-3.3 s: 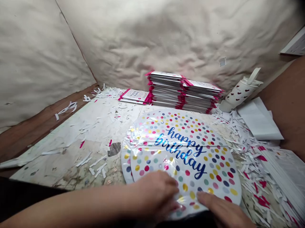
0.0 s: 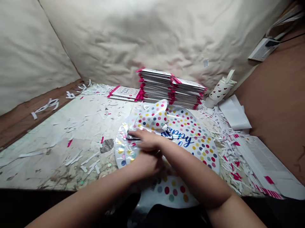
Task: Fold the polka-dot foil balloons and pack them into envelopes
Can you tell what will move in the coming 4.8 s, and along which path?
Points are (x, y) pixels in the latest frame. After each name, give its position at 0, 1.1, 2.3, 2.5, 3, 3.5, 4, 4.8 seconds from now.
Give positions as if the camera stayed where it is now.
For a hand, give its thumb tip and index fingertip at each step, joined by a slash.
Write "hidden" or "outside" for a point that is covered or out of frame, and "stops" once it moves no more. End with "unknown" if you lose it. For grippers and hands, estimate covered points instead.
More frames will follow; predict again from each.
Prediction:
polka-dot happy birthday foil balloon: (155, 124) (188, 118) (166, 158) (168, 161) (167, 141) (172, 132) (175, 135) (174, 136)
right hand: (139, 145)/(130, 134) (200, 147)/(193, 138) (193, 163)/(186, 149) (194, 145)/(191, 134) (188, 144)/(183, 137) (203, 131)/(203, 130) (215, 130)/(219, 131) (220, 126)/(217, 126)

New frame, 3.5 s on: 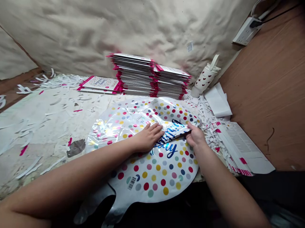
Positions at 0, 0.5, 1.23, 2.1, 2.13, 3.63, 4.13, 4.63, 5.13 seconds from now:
polka-dot happy birthday foil balloon: (155, 127) (158, 130) (157, 130) (152, 129) (152, 129) (150, 157) (148, 155) (142, 142) (148, 140)
left hand: (159, 141)/(165, 132) (168, 156)/(172, 137) (172, 161)/(177, 141) (170, 151)/(173, 141) (166, 151)/(171, 144) (162, 150)/(167, 137) (154, 150)/(155, 134) (151, 163)/(159, 151) unknown
right hand: (186, 123)/(186, 122) (198, 121)/(202, 122) (203, 116)/(201, 116) (151, 153)/(141, 145) (149, 157)/(138, 149) (170, 166)/(162, 164) (172, 167)/(163, 167) (166, 129)/(171, 137) (162, 148)/(168, 128)

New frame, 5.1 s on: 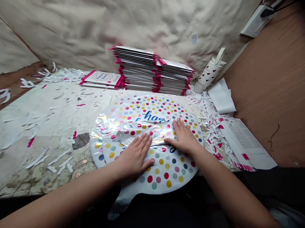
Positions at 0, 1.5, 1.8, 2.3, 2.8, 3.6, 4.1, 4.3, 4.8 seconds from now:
polka-dot happy birthday foil balloon: (150, 134) (156, 138) (158, 138) (160, 154) (163, 168) (195, 142) (187, 151) (187, 150) hidden
white and pink printed envelope: (244, 142) (244, 142) (244, 142) (246, 136) (161, 141) (155, 165) (154, 165) (153, 166) (163, 161)
right hand: (164, 143)/(170, 123) (153, 146)/(154, 131) (152, 146)/(153, 129) (239, 132)/(238, 129) (174, 168)/(161, 150) (196, 144)/(195, 141) (187, 146)/(183, 145) (186, 141)/(187, 143) (186, 143)/(183, 136)

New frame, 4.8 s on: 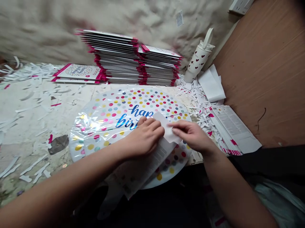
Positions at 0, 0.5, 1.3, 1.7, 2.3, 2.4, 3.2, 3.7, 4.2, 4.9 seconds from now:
white and pink printed envelope: (145, 158) (152, 158) (148, 160) (148, 158) (144, 144) (137, 134) (135, 134) (135, 127) (127, 130) (124, 129)
left hand: (159, 138)/(160, 137) (140, 141)/(140, 135) (139, 153)/(135, 160) (138, 154)/(135, 161) (136, 147)/(137, 150) (139, 150)/(139, 143) (133, 159)/(129, 158) (117, 156)/(118, 158) (121, 144)/(121, 145) (109, 142)/(113, 147)
right hand: (171, 136)/(168, 129) (162, 124)/(160, 122) (147, 146)/(143, 150) (167, 130)/(164, 132) (169, 126)/(170, 111) (159, 140)/(154, 120) (151, 154)/(149, 155) (142, 148)/(133, 139) (126, 156)/(122, 147) (131, 140)/(132, 144)

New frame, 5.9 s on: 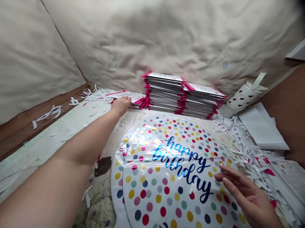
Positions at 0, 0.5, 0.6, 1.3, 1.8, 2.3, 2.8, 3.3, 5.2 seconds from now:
polka-dot happy birthday foil balloon: (179, 168) (178, 167) (178, 164) (178, 169) (178, 165) (175, 169) (170, 166) (179, 143) (158, 136)
right hand: (226, 182)/(221, 168) outside outside outside outside/(196, 198) outside/(207, 208) (232, 193)/(230, 165) (234, 153)/(228, 154) (154, 168)/(149, 154)

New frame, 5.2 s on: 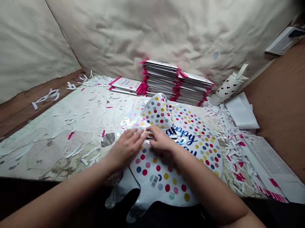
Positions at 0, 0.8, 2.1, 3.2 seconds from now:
polka-dot happy birthday foil balloon: (155, 118) hidden (159, 154) (156, 142)
left hand: (140, 145)/(145, 142) (144, 135)/(142, 130) (174, 149)/(180, 138) (163, 174)/(161, 151)

